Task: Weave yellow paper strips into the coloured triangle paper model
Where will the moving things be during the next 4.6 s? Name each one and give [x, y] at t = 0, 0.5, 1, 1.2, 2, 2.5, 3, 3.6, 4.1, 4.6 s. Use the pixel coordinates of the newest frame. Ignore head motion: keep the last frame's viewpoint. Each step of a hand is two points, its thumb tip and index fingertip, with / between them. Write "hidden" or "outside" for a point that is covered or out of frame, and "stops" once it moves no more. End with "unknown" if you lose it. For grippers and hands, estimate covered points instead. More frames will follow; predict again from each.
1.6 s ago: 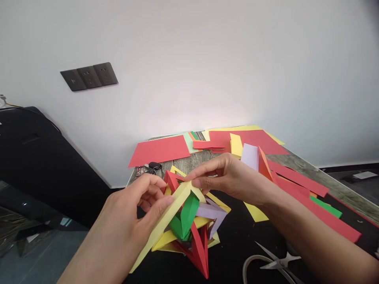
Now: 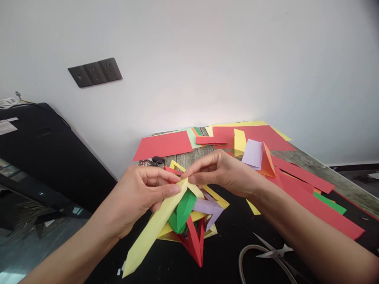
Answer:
pale yellow folded paper strip: [154, 227] [155, 228] [154, 229] [154, 229] [149, 236] [149, 237] [152, 237] [156, 233] [171, 202] [174, 195]
left hand: [188, 186]/[184, 187] [188, 187]/[186, 190] [189, 187]/[185, 191] [190, 187]/[184, 191] [187, 187]/[179, 198] [191, 189]/[174, 192] [184, 186]/[174, 193] [184, 188]/[183, 194] [181, 190]/[184, 195] [179, 184]/[177, 208]
right hand: [187, 181]/[182, 181] [187, 184]/[183, 181] [187, 185]/[183, 182] [186, 186]/[183, 182] [185, 187]/[182, 186] [185, 186]/[184, 187] [187, 190]/[182, 189] [185, 185]/[181, 186] [186, 185]/[182, 187] [184, 182]/[178, 183]

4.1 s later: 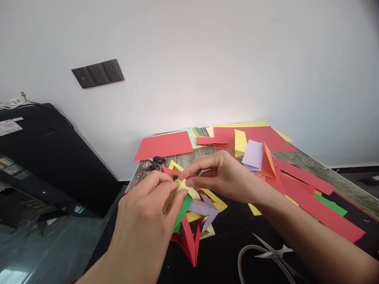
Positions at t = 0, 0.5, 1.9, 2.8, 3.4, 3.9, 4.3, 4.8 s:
multicoloured woven triangle paper model: [189, 210] [190, 211] [184, 213] [159, 222] [154, 221] [160, 188] [157, 188] [174, 216]
pale yellow folded paper strip: [171, 201] [174, 194] [164, 223] [134, 239] [132, 234] [146, 184] [147, 174] [177, 189]
left hand: [180, 188]/[183, 193] [178, 183]/[177, 206] [178, 182]/[180, 195] [110, 240]/[115, 218] [118, 260]/[132, 223] [149, 211]/[144, 194] [151, 206]/[146, 192] [163, 208]/[163, 192]
right hand: [185, 184]/[181, 186] [183, 181]/[177, 182] [190, 187]/[178, 185] [183, 186]/[178, 172] [189, 191]/[191, 176] [186, 157]/[183, 151] [185, 159]/[180, 168] [215, 240]/[209, 229]

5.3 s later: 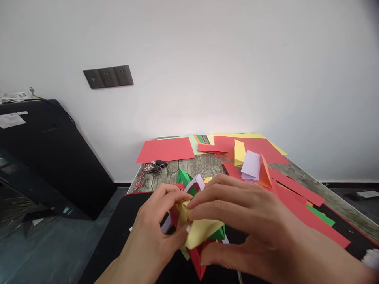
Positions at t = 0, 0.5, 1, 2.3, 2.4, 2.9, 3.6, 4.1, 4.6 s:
multicoloured woven triangle paper model: [193, 219] [201, 215] [203, 214] [203, 215] [203, 215] [204, 215] [207, 215] [207, 217] [193, 228]
pale yellow folded paper strip: [203, 230] [204, 235] [208, 220] [210, 212] [209, 212] [219, 200] [238, 193] [241, 191] [254, 200]
left hand: [191, 218]/[196, 201] [191, 222]/[205, 211] [197, 223]/[205, 211] [206, 224]/[207, 217] [205, 224]/[206, 220] [205, 225]/[209, 211] [204, 223]/[208, 210] [203, 232]/[205, 212] [181, 233]/[201, 228]
right hand: [198, 244]/[189, 229] [198, 229]/[199, 230] [204, 224]/[202, 223] [211, 209]/[204, 217] [210, 211]/[200, 217] [214, 202]/[214, 208] [244, 183]/[243, 182] [244, 191]/[240, 187] [280, 169]/[268, 156]

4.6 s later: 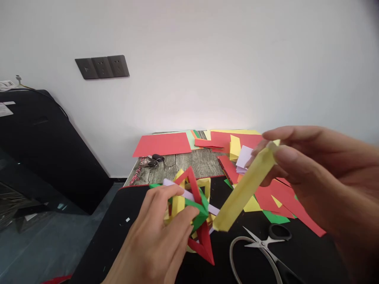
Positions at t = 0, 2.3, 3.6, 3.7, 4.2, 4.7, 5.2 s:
multicoloured woven triangle paper model: [188, 211] [182, 210] [203, 208] [204, 207] [205, 205] [204, 207] [202, 204]
pale yellow folded paper strip: [246, 186] [255, 180] [235, 222] [239, 226] [247, 232] [262, 229] [253, 161]
left hand: [176, 219]/[196, 214] [148, 227]/[146, 204] [220, 238]/[216, 225] [227, 245]/[222, 219] [216, 227]/[212, 218] [203, 229]/[207, 219] [194, 219]/[196, 210]
right hand: [272, 155]/[261, 143] [251, 175]/[255, 155] [231, 238]/[216, 223] [236, 243]/[219, 226] [232, 249]/[222, 232] [244, 236]/[233, 230] [244, 163]/[236, 169]

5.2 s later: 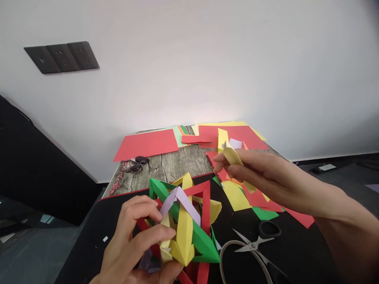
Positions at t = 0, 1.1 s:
multicoloured woven triangle paper model: [181, 225] [167, 214]
pale yellow folded paper strip: [238, 166] [215, 179]
left hand: [173, 245]/[172, 237] [143, 211]/[144, 198]
right hand: [228, 169]/[220, 174] [222, 186]/[220, 192]

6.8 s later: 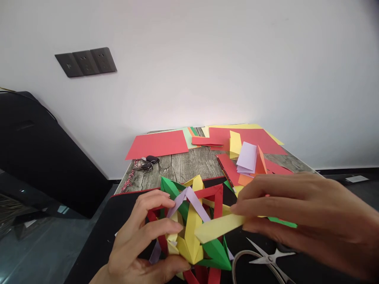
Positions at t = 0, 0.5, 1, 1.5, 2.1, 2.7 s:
multicoloured woven triangle paper model: [189, 225] [188, 225] [183, 221] [168, 199] [171, 199] [173, 200]
pale yellow folded paper strip: [228, 224] [208, 225] [214, 186] [193, 245] [185, 264] [182, 267]
left hand: [182, 260]/[179, 230] [186, 272]/[182, 229] [164, 224]/[164, 202] [145, 185]/[144, 177] [146, 189]/[147, 178] [148, 189]/[152, 176]
right hand: [239, 222]/[225, 216] [229, 223]/[216, 223] [225, 183]/[218, 181] [192, 253]/[194, 234] [198, 235]/[178, 223] [196, 243]/[178, 230]

